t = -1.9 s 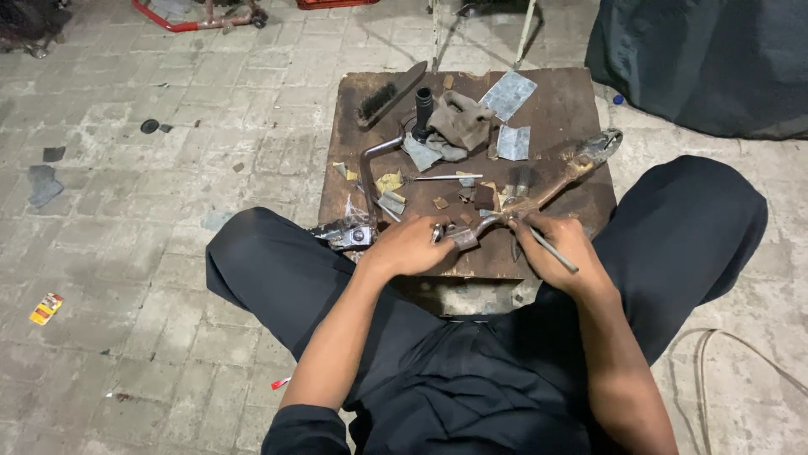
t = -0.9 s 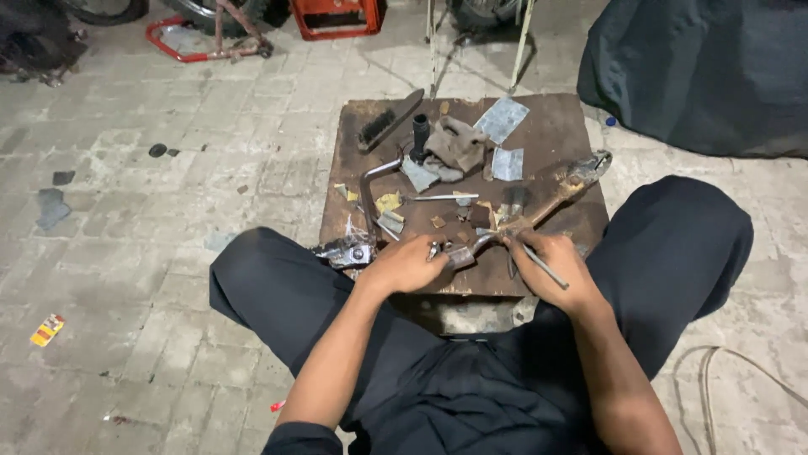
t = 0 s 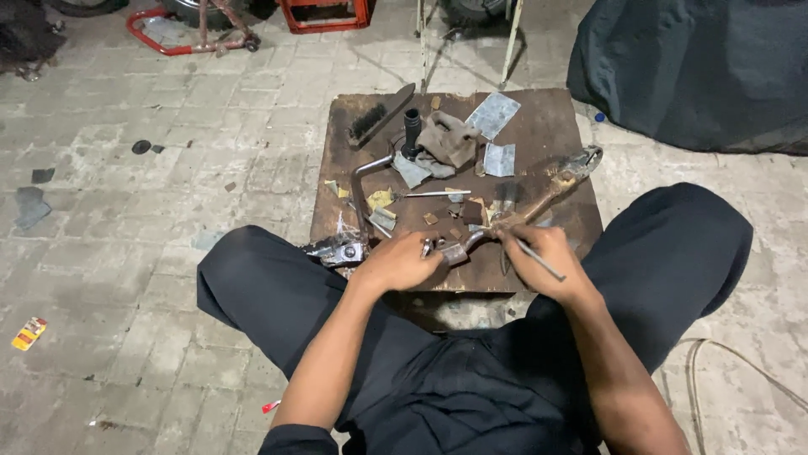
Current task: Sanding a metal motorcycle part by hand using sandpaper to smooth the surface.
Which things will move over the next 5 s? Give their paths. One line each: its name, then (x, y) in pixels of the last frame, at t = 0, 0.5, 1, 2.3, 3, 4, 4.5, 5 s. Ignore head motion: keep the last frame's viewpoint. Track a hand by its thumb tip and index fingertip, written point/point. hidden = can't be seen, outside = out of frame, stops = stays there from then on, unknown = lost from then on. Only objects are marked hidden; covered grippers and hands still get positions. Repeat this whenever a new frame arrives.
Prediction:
thin metal rod tool: (538, 259) (547, 244) (535, 225) (531, 228) (534, 233) (533, 232) (542, 223) (546, 220)
right hand: (508, 234)/(521, 263) (521, 231)/(521, 239) (507, 219)/(530, 232) (503, 226)/(511, 226) (501, 232)/(511, 228) (503, 225)/(513, 234) (514, 220)/(523, 229) (521, 216)/(531, 230)

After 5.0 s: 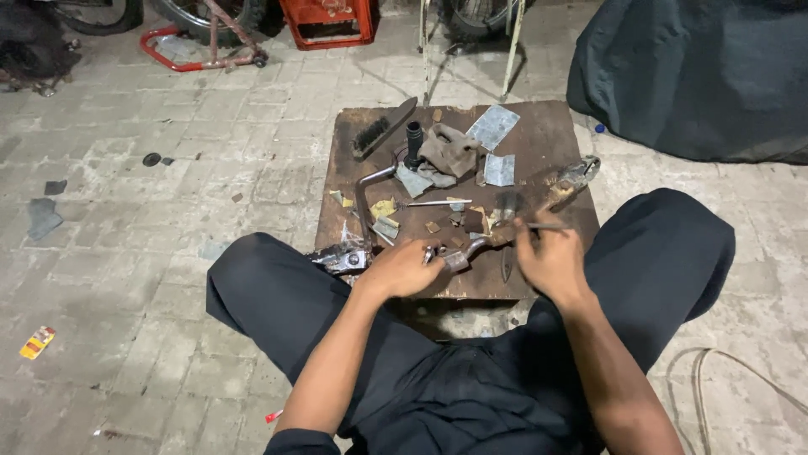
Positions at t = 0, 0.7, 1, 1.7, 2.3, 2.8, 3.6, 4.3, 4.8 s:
thin metal rod tool: (542, 226) (530, 235) (545, 223) (542, 225) (534, 245) (546, 247) stops
right hand: (517, 222)/(527, 236) (500, 231)/(507, 242) (518, 220)/(524, 237) (508, 226)/(520, 237) (505, 241)/(510, 239) (519, 236)/(515, 239) stops

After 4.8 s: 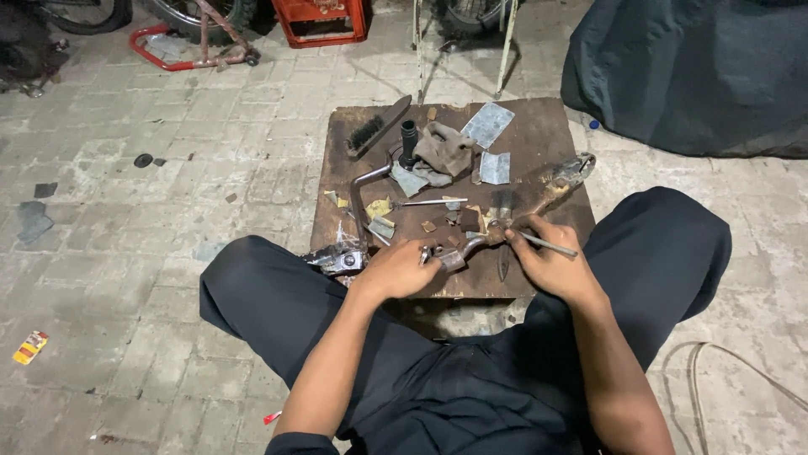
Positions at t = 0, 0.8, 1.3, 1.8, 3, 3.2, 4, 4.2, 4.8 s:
thin metal rod tool: (547, 245) (553, 258) stops
right hand: (517, 232)/(515, 233) (521, 241)/(520, 237) (525, 236)/(528, 248) (525, 236)/(532, 247) (526, 234)/(536, 251) (527, 232)/(535, 251) (527, 229)/(539, 262) stops

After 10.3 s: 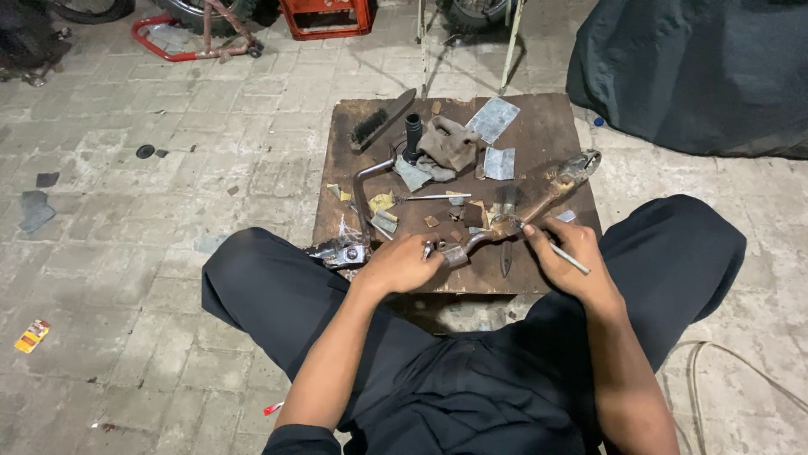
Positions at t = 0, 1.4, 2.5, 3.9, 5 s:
thin metal rod tool: (562, 254) (561, 255) (561, 256) (546, 260) (533, 268)
right hand: (531, 229)/(543, 251) (531, 231)/(540, 251) (529, 230)/(540, 250) (516, 240)/(519, 246) (508, 246)/(509, 249)

